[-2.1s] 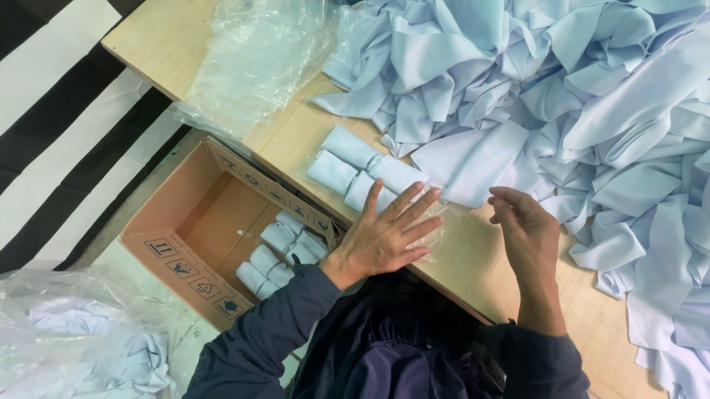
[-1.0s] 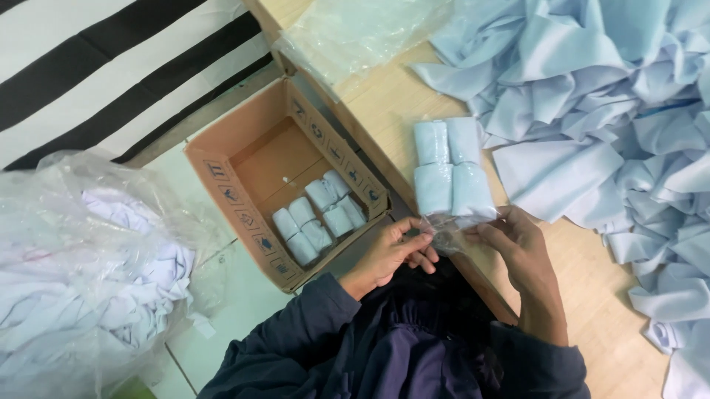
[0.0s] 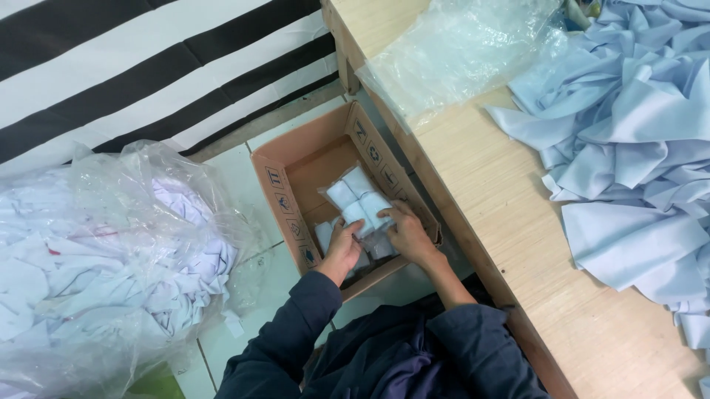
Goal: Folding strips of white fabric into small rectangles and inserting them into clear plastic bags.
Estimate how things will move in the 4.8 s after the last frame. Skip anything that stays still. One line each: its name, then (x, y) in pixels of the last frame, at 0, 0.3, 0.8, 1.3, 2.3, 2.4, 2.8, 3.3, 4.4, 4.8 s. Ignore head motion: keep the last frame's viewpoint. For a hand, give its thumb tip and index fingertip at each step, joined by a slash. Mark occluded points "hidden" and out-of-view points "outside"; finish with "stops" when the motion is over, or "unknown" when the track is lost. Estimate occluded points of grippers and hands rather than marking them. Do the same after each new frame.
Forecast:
clear bag filled with four fabric rolls: (358, 202) (350, 187) (348, 171) (365, 179) (361, 180) (361, 178) (373, 183) stops
open cardboard box: (338, 197) (338, 197) (356, 182) (365, 194) (354, 207) stops
empty clear plastic bag: hidden hidden hidden hidden hidden hidden hidden hidden (484, 182) (518, 191)
left hand: (367, 215)/(348, 211) (359, 193)/(336, 193) (352, 180)/(335, 177) (368, 189)/(349, 182) (357, 193)/(337, 186) (346, 184)/(329, 177) (389, 98)/(395, 79) (454, 89)/(466, 86) (446, 126)/(455, 143) (529, 153)/(551, 172)
right hand: (393, 228)/(378, 214) (378, 224)/(370, 201) (362, 257)/(352, 256) (360, 271)/(355, 273) (376, 218)/(371, 202) (373, 207)/(365, 195) (437, 120)/(432, 100) (473, 127)/(505, 91) (604, 303)/(600, 289) (654, 308)/(656, 294)

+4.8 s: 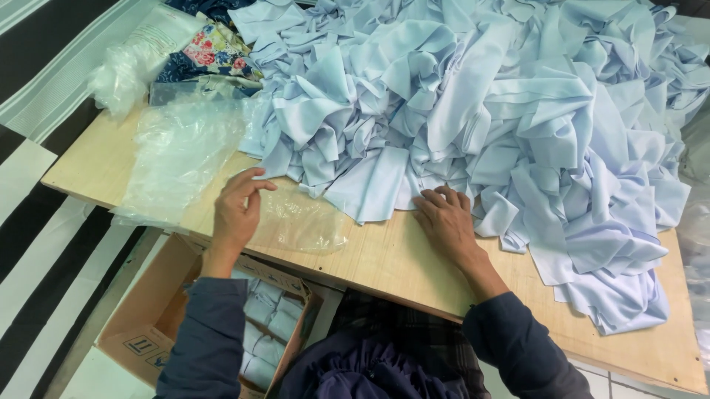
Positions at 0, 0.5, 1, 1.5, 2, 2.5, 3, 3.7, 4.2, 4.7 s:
wide white fabric strip: (375, 185) (438, 223) (489, 248) (513, 201) stops
tapered white fabric strip: hidden (363, 181) (363, 181) (372, 173) (473, 204) (477, 249) (484, 233) (498, 232) (510, 233) (533, 224)
left hand: (253, 190)/(274, 191) (379, 233)/(392, 231) (429, 301)/(425, 279) (385, 204)/(379, 204) (499, 251)/(498, 245) (432, 214)/(432, 232) (427, 237)/(427, 204) (466, 242)/(479, 230) (504, 313)/(516, 274) (463, 246)/(464, 241)
right hand: (419, 212)/(416, 202) (552, 289)/(537, 277) (619, 295)/(604, 277) (616, 269)/(602, 258) (504, 265)/(520, 227) (505, 283)/(503, 275) (540, 261)/(537, 251) (472, 259)/(477, 255) (534, 230)/(532, 217) (600, 238)/(617, 218)

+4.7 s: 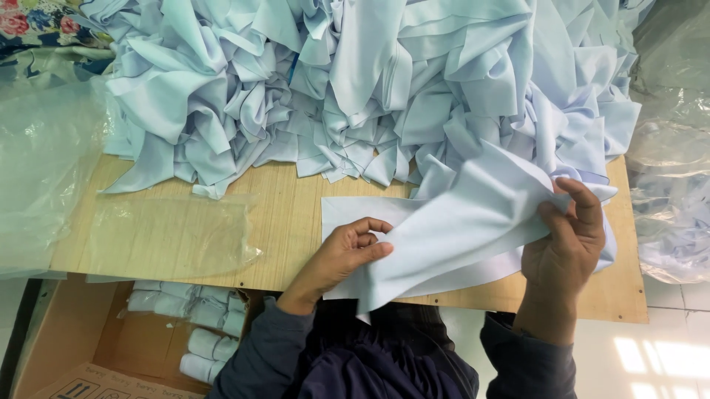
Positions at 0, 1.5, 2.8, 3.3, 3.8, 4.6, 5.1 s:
wide white fabric strip: (427, 253) (427, 253) (427, 253) (427, 253) (427, 253) (434, 280) (410, 270)
tapered white fabric strip: (460, 227) (433, 227) (438, 242) (441, 241) (441, 242) (439, 250) (423, 247)
left hand: (390, 248)/(395, 234) (377, 275)/(380, 257) (325, 210)/(316, 212) (333, 218)/(338, 207) (334, 223)/(317, 208) (350, 238)/(342, 226) (325, 232)/(333, 224)
right hand: (545, 207)/(563, 184) (518, 234)/(531, 210) (536, 242)/(538, 222) (542, 251)/(553, 228) (558, 290)/(559, 277) (355, 258)/(358, 225) (339, 251)/(339, 225)

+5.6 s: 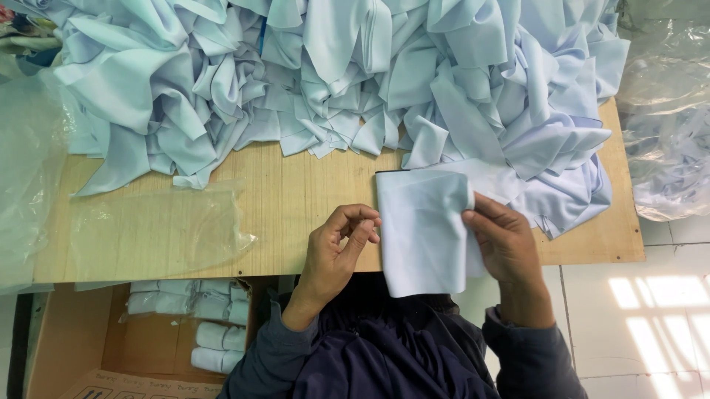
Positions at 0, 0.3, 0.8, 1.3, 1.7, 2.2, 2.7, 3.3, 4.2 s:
wide white fabric strip: (427, 231) (440, 231) (454, 229) (447, 230) (424, 232) (419, 223) (417, 217) (417, 221) (414, 232)
tapered white fabric strip: (427, 227) (440, 228) (454, 226) (447, 228) (424, 230) (419, 223) (418, 217) (417, 221) (414, 233)
left hand: (369, 223)/(376, 217) (396, 239)/(406, 224) (387, 276)/(421, 253) (408, 275)/(413, 268) (380, 280)/(386, 271) (371, 256)/(367, 236) (395, 253)/(401, 249) (396, 245)/(402, 244) (370, 226)/(373, 223)
right hand: (467, 216)/(463, 190) (490, 206)/(490, 185) (527, 213)/(522, 196) (458, 281)/(457, 261) (461, 273)/(454, 265) (458, 241)/(456, 233) (455, 217)/(457, 205) (427, 196)/(427, 184) (462, 223)/(443, 219)

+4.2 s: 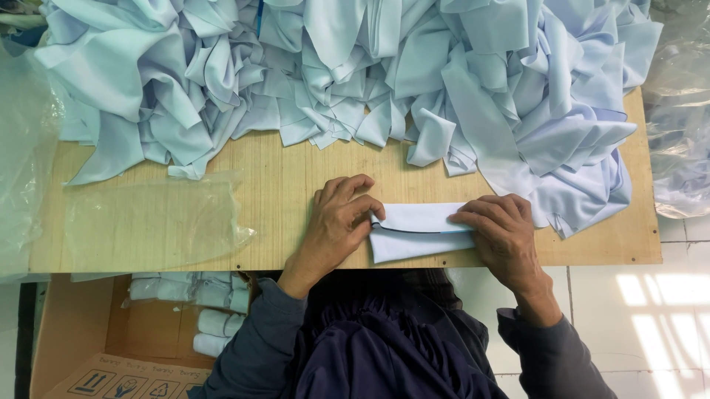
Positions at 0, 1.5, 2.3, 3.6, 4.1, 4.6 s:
wide white fabric strip: (422, 231) (445, 231) (444, 228) (440, 230) (436, 228) (426, 238)
tapered white fabric strip: (422, 231) (445, 231) (444, 228) (440, 230) (436, 228) (426, 238)
left hand: (376, 222)/(379, 219) (406, 236)/(427, 228) (398, 249)/(461, 218) (396, 246)/(440, 214) (413, 239)/(434, 204) (427, 216)/(420, 207)
right hand: (473, 221)/(453, 217) (476, 221)/(483, 200) (475, 227)/(475, 214) (439, 243)/(462, 222) (446, 223)/(455, 207) (443, 227)/(431, 223)

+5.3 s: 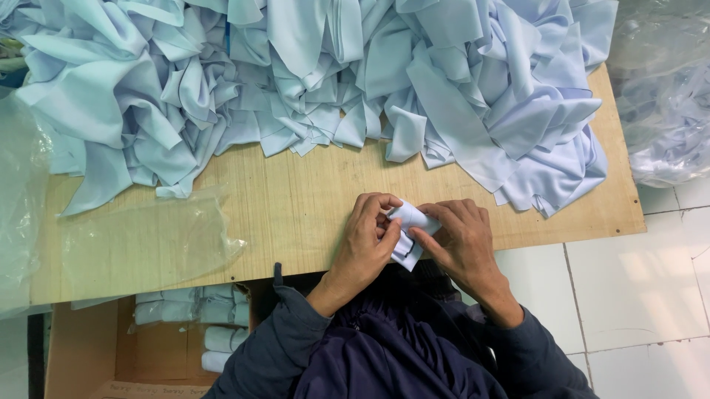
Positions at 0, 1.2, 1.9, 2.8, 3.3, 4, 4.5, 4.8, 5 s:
empty clear plastic bag: (146, 245) (146, 245) (146, 245) (174, 236) (282, 221) (249, 229) (244, 218) (234, 218) (236, 217)
wide white fabric strip: (409, 231) (402, 228) (392, 238) (297, 192) (314, 156) (316, 161) (326, 214) (319, 198) (320, 179)
tapered white fabric strip: (409, 231) (402, 228) (392, 238) (297, 192) (314, 156) (316, 161) (326, 214) (319, 198) (320, 179)
left hand: (397, 220)/(398, 204) (391, 246)/(396, 242) (377, 255)/(381, 240) (222, 252)/(220, 251) (123, 253)/(151, 237) (298, 233)/(290, 226) (268, 207)/(268, 204) (260, 199)/(262, 199) (258, 195)/(264, 196)
right hand: (413, 230)/(421, 210) (421, 251)/(404, 234) (401, 250)/(396, 220) (308, 196)/(294, 175) (325, 167)/(317, 144) (323, 167)/(317, 143) (341, 210)/(323, 193) (326, 201)/(315, 184) (326, 183)/(316, 163)

